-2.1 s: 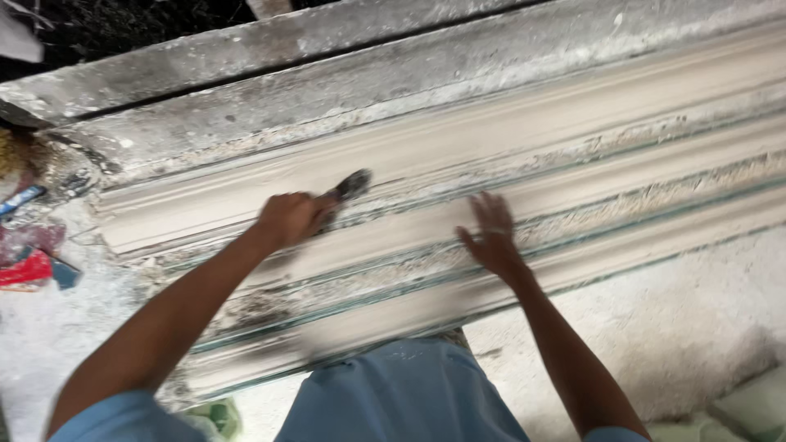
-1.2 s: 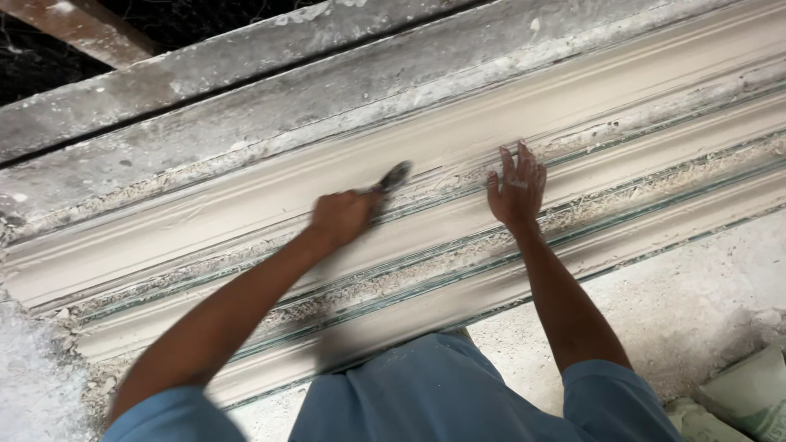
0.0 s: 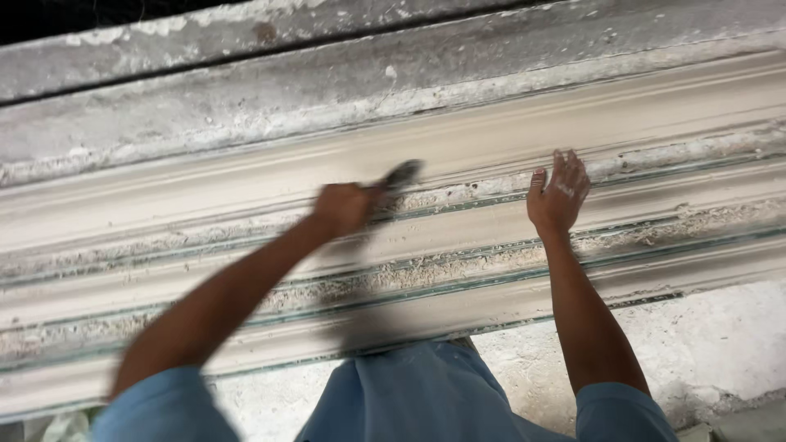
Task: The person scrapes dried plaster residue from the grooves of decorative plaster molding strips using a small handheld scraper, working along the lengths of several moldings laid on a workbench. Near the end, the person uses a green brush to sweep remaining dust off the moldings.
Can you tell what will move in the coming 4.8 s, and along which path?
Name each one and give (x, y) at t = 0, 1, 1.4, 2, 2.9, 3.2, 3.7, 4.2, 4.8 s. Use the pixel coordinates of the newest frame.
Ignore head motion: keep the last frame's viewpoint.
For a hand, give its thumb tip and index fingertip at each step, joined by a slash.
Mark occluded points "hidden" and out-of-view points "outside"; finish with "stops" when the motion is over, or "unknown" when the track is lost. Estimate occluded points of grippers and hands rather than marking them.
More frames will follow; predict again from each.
small metal scraper with purple and yellow handle: (386, 185) (446, 172) (476, 169) (475, 169) (537, 162) (593, 147) (606, 152) (597, 153) (666, 146)
left hand: (372, 209)/(364, 205) (432, 190)/(437, 178) (459, 190)/(462, 176) (461, 190)/(467, 176) (522, 182)/(528, 168) (576, 170)/(578, 157) (593, 170)/(594, 158) (597, 167)/(602, 157) (640, 166)/(645, 157)
right hand: (541, 168)/(559, 148) (648, 154)/(673, 131) (637, 163)/(656, 134) (639, 163)/(660, 137) (648, 174)/(665, 146) (750, 144)/(771, 117) (725, 152)/(742, 124) (715, 157)/(733, 132) (729, 156)/(746, 136)

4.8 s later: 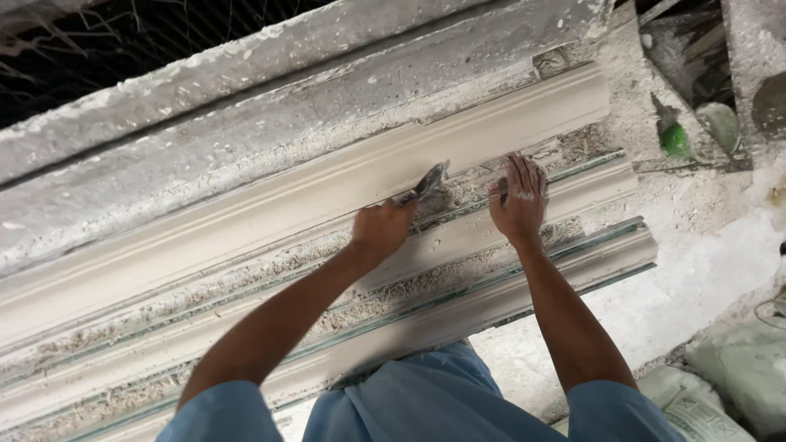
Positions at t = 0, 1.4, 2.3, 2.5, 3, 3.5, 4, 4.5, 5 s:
small metal scraper with purple and yellow handle: (418, 192) (376, 209) (383, 205) (455, 176) (456, 175) (486, 161) (516, 155) (561, 130) (454, 208)
left hand: (395, 217)/(404, 204) (382, 227)/(384, 215) (383, 222)/(381, 216) (442, 196)/(442, 191) (446, 195)/(448, 188) (482, 181)/(482, 172) (521, 175)/(520, 169) (546, 157)/(545, 153) (452, 238)/(455, 215)
right hand: (495, 183)/(508, 160) (552, 149)/(580, 122) (554, 148)/(581, 122) (558, 148)/(582, 119) (558, 148)/(581, 118) (557, 148)/(576, 120) (555, 151)/(574, 124) (571, 146)/(576, 129) (565, 138)/(567, 132)

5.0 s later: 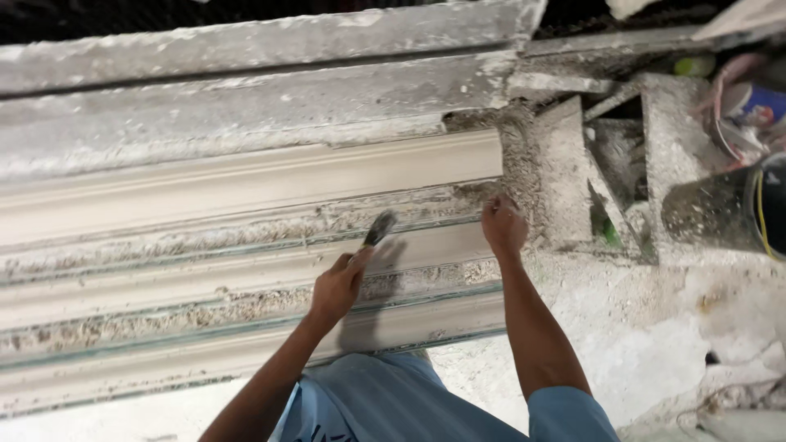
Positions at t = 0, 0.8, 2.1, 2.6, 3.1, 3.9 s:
small metal scraper with purple and yellow handle: (371, 239) (200, 362) outside outside outside outside
left hand: (363, 268)/(370, 247) (215, 379)/(199, 368) outside outside outside outside
right hand: (494, 200)/(498, 196) (308, 262)/(312, 266) outside outside outside outside

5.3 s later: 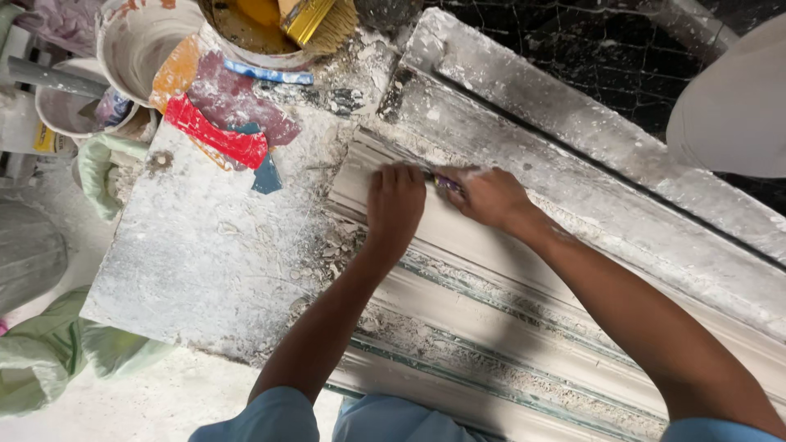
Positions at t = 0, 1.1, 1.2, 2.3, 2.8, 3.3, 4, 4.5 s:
small metal scraper with purple and yellow handle: (434, 178) (369, 156) (337, 132) (417, 177) (326, 136) (431, 181) (466, 180) (595, 239)
left hand: (402, 172)/(396, 166) (375, 169)/(377, 164) (334, 151)/(327, 143) (420, 184)/(425, 174) (322, 146)/(347, 140) (436, 192)/(443, 185) (475, 205)/(482, 185) (593, 247)/(585, 245)
right hand: (437, 188)/(447, 182) (396, 243)/(398, 195) (464, 258)/(471, 223) (567, 313)/(590, 299) (567, 331)/(589, 318) (555, 325)/(581, 314) (516, 303)/(546, 289) (678, 365)/(700, 359)

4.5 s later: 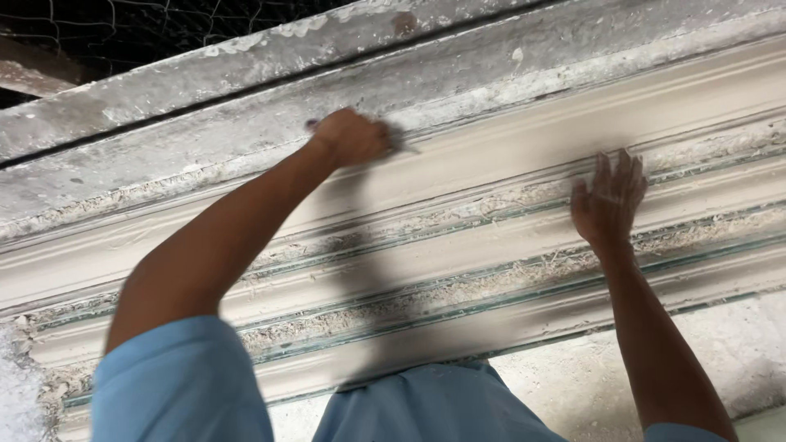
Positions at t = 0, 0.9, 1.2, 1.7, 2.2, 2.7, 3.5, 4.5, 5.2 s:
small metal scraper with purple and yellow handle: (366, 135) (512, 90) (427, 131) (534, 95) (640, 71) (552, 100) (626, 75) (735, 53) (751, 55)
left hand: (367, 145)/(370, 146) (531, 98)/(514, 105) (438, 140)/(451, 123) (542, 106)/(541, 101) (647, 78)/(642, 77) (561, 114)/(565, 94) (640, 88)/(631, 85) (739, 60)/(732, 48) (750, 63)/(749, 52)
right hand: (576, 176)/(601, 150) (529, 218)/(536, 185) (738, 138)/(766, 104) (735, 138)/(751, 108) (714, 148)/(731, 116) outside outside outside outside

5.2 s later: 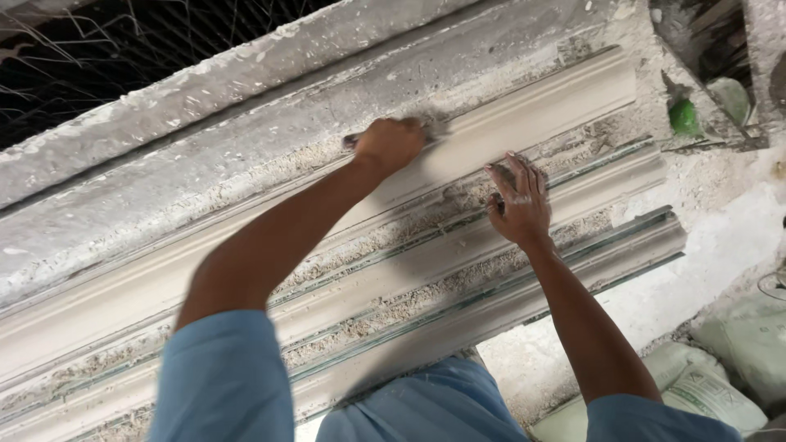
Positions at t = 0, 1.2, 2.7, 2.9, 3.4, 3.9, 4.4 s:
small metal scraper with purple and yellow handle: (397, 138) (371, 283) outside outside outside outside outside
left hand: (394, 147)/(397, 134) (382, 298)/(366, 277) outside outside outside outside outside
right hand: (493, 195)/(488, 165) (484, 161)/(479, 139) (193, 398)/(199, 391) (127, 423)/(131, 413) outside outside outside

